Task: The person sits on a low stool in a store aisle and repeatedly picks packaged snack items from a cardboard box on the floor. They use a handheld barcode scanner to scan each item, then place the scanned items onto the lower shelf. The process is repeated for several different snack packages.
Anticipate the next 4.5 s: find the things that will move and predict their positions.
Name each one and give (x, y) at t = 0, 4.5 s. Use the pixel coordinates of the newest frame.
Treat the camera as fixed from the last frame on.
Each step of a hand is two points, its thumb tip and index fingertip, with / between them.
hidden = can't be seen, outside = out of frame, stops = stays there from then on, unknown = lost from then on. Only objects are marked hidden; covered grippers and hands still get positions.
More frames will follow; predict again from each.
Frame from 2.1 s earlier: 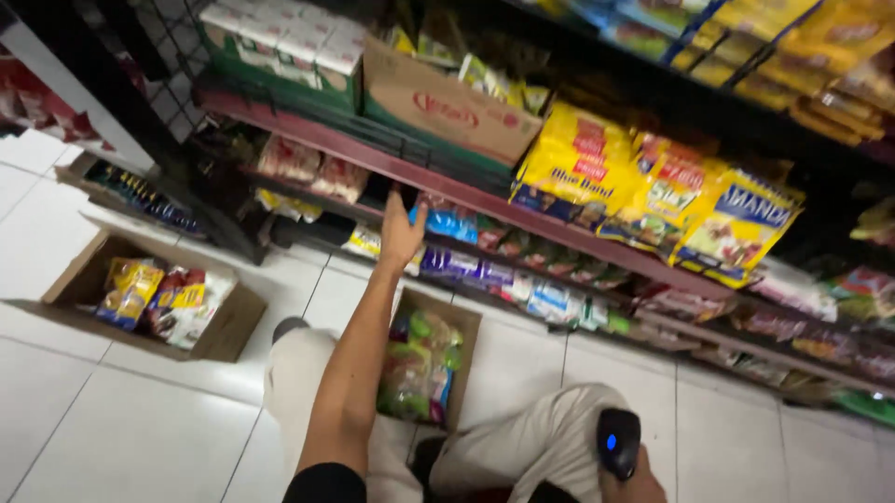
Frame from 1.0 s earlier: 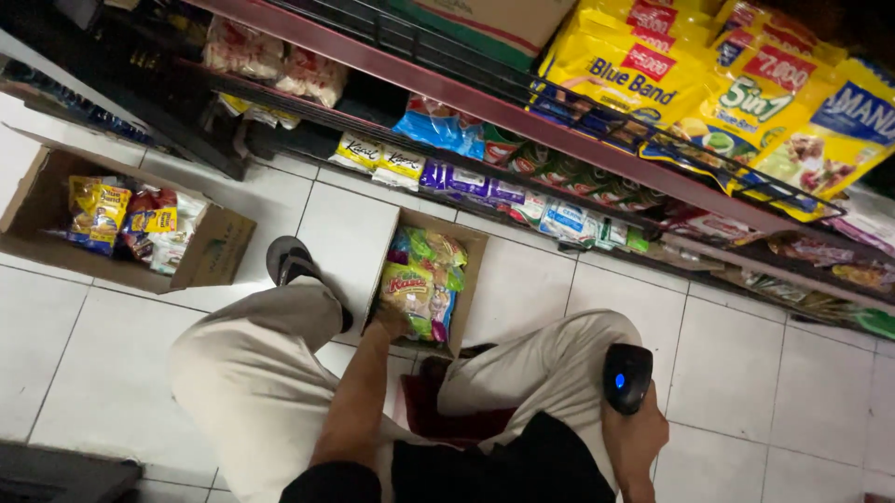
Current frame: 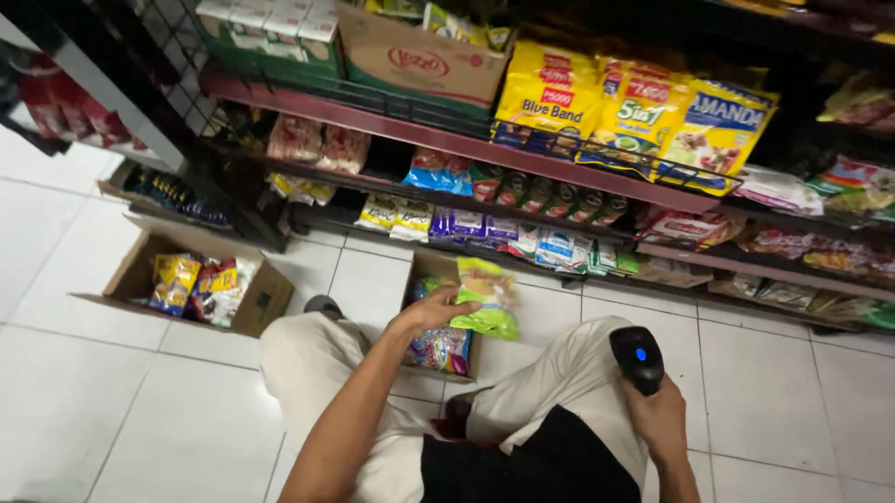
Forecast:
clear red and cream snack packet: (344, 149) (315, 140)
left hand: (479, 310)/(474, 298) (304, 136)/(289, 123)

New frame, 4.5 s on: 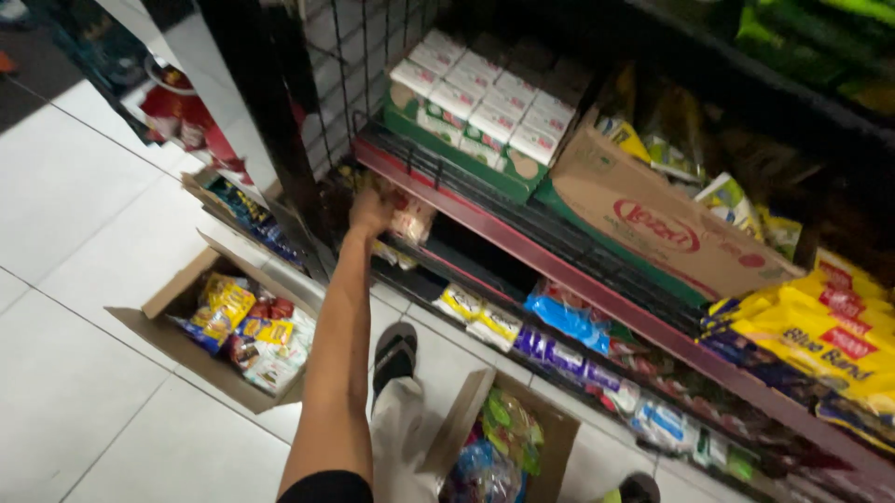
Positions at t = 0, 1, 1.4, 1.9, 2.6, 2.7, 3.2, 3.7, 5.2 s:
black handheld barcode scanner: hidden hidden outside outside (392, 427) (303, 405) (205, 390) (235, 374) (246, 402)
grey cloth with red stripes: hidden hidden hidden hidden (201, 87) (201, 87) (294, 79) (285, 86) (524, 326)
clear red and cream snack packet: (407, 218) (413, 229) (435, 246) stops
left hand: (394, 199)/(382, 179) (399, 214)/(377, 187) (417, 351)/(415, 333) outside/(519, 470) (408, 433)/(417, 419) (324, 396)/(342, 391) (199, 366)/(212, 364) (224, 353)/(240, 352) (239, 382)/(252, 394)

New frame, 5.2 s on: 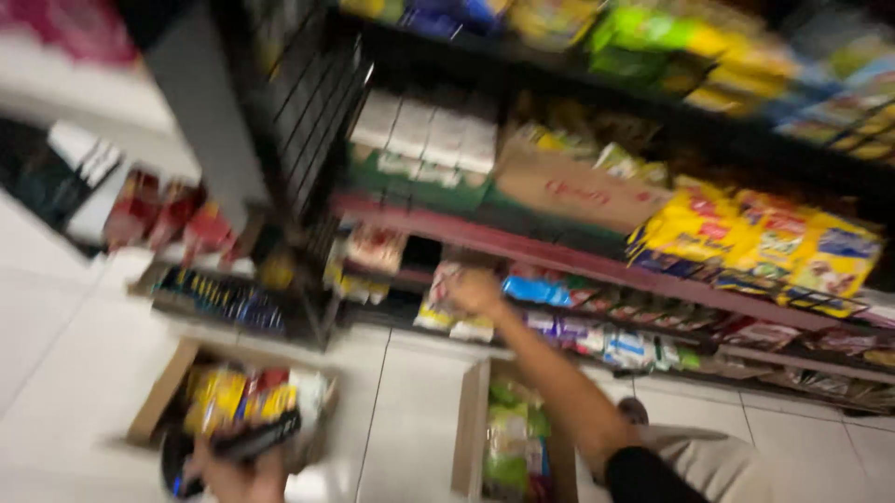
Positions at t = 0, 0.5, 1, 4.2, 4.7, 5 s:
black handheld barcode scanner: (217, 450) (225, 439) (231, 430) (255, 408) (248, 399) (247, 405)
grey cloth with red stripes: (453, 289) (447, 285) (439, 284) (443, 290) (436, 287) (406, 278)
right hand: (454, 277)/(461, 272) (421, 273)/(437, 290) (411, 265)/(431, 282) (432, 264)/(432, 251) (449, 283)/(448, 280) (416, 293)/(412, 276)

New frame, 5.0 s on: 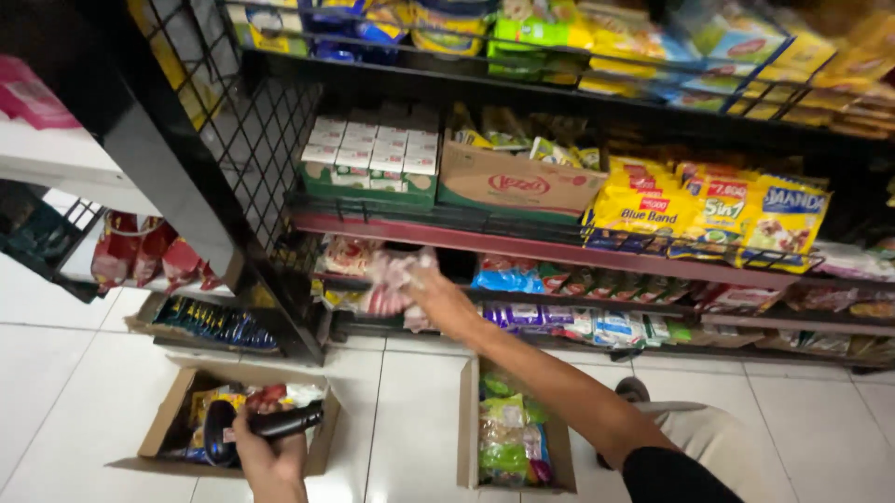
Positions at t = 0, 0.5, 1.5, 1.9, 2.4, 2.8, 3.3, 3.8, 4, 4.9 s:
black handheld barcode scanner: (252, 428) (255, 426) (414, 408) (481, 393) (521, 404) (513, 410) (502, 409) (500, 415) (515, 407) (648, 352)
lime green snack bag: (503, 436) (503, 436) (503, 436) (503, 436) (503, 436) (503, 436) (503, 436) (503, 436) (503, 436) (484, 435)
grey cloth with red stripes: (399, 282) (454, 338) (634, 389) (649, 382) (687, 393) (775, 326) (820, 211) (817, 226) stops
left hand: (243, 407)/(251, 407) (251, 401)/(259, 405) (418, 393)/(418, 396) (492, 385)/(485, 388) (534, 399)/(529, 406) (521, 402)/(522, 406) (510, 399)/(509, 404) (509, 407)/(506, 406) (531, 408)/(525, 406) (487, 446)/(464, 438)
right hand: (411, 297)/(406, 280) (482, 357)/(463, 343) (654, 366)/(637, 351) (663, 365)/(650, 353) (698, 348)/(696, 340) (799, 334)/(834, 302) (755, 252)/(777, 215) (815, 282)/(824, 285) (726, 381)/(712, 357) (641, 364)/(632, 356)

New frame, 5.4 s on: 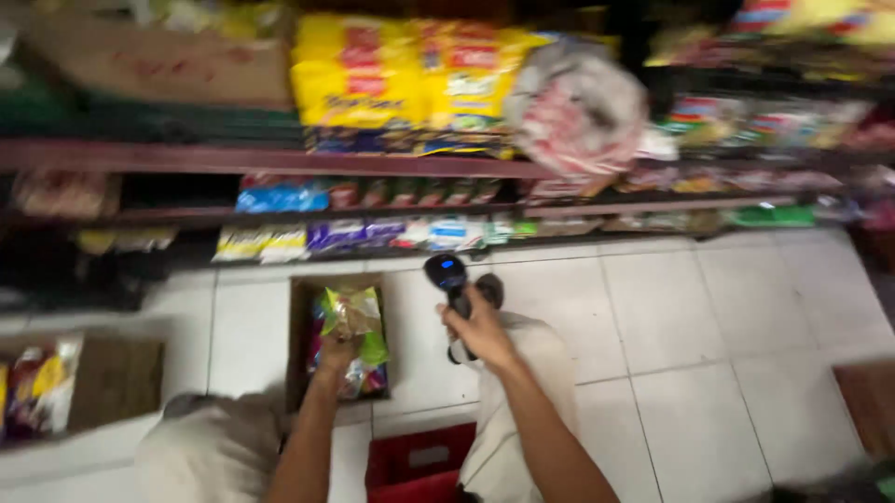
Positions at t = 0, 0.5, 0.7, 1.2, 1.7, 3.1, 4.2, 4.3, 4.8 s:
black handheld barcode scanner: (450, 286) (461, 303) (454, 295) (453, 299) (431, 318) (454, 316) (396, 359) (381, 369) (384, 366)
lime green snack bag: (352, 321) (401, 314) (396, 323) (352, 341) (328, 332) (238, 338) (253, 321) (267, 319) (283, 327)
left hand: (365, 331)/(360, 327) (397, 342)/(368, 297) (380, 344)/(371, 310) (323, 334)/(350, 316) (307, 337)/(337, 307) (215, 356)/(251, 309) (197, 316)/(247, 283) (215, 315)/(266, 285) (236, 316)/(292, 291)
right hand: (443, 303)/(454, 290) (449, 333)/(451, 299) (431, 346)/(435, 300) (431, 340)/(433, 309) (402, 349)/(411, 316) (414, 342)/(431, 316) (394, 388)/(404, 386) (383, 400)/(392, 395) (382, 398)/(388, 386)

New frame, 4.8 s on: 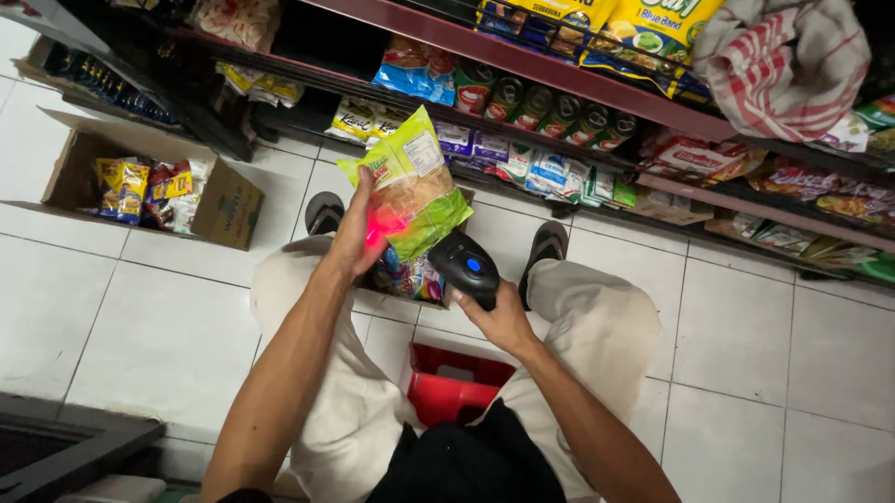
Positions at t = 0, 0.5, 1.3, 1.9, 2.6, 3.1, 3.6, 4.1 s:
black handheld barcode scanner: (466, 268) (469, 267) (468, 267) (468, 269) (468, 268) (467, 269) (515, 230) (530, 225)
lime green snack bag: (408, 186) (409, 186) (409, 186) (410, 185) (409, 186) (410, 187) (428, 244) (433, 276)
left hand: (361, 168)/(408, 166) (360, 169)/(408, 166) (356, 166)/(405, 164) (358, 166)/(407, 164) (357, 165)/(405, 164) (359, 167)/(408, 166) (399, 190)/(442, 215) (444, 236)/(486, 269)
right hand: (457, 295)/(463, 288) (458, 294)/(466, 292) (460, 294)/(468, 294) (460, 296)/(467, 284) (460, 296)/(466, 284) (460, 297)/(466, 284) (489, 247)/(496, 231) (491, 244)/(500, 227)

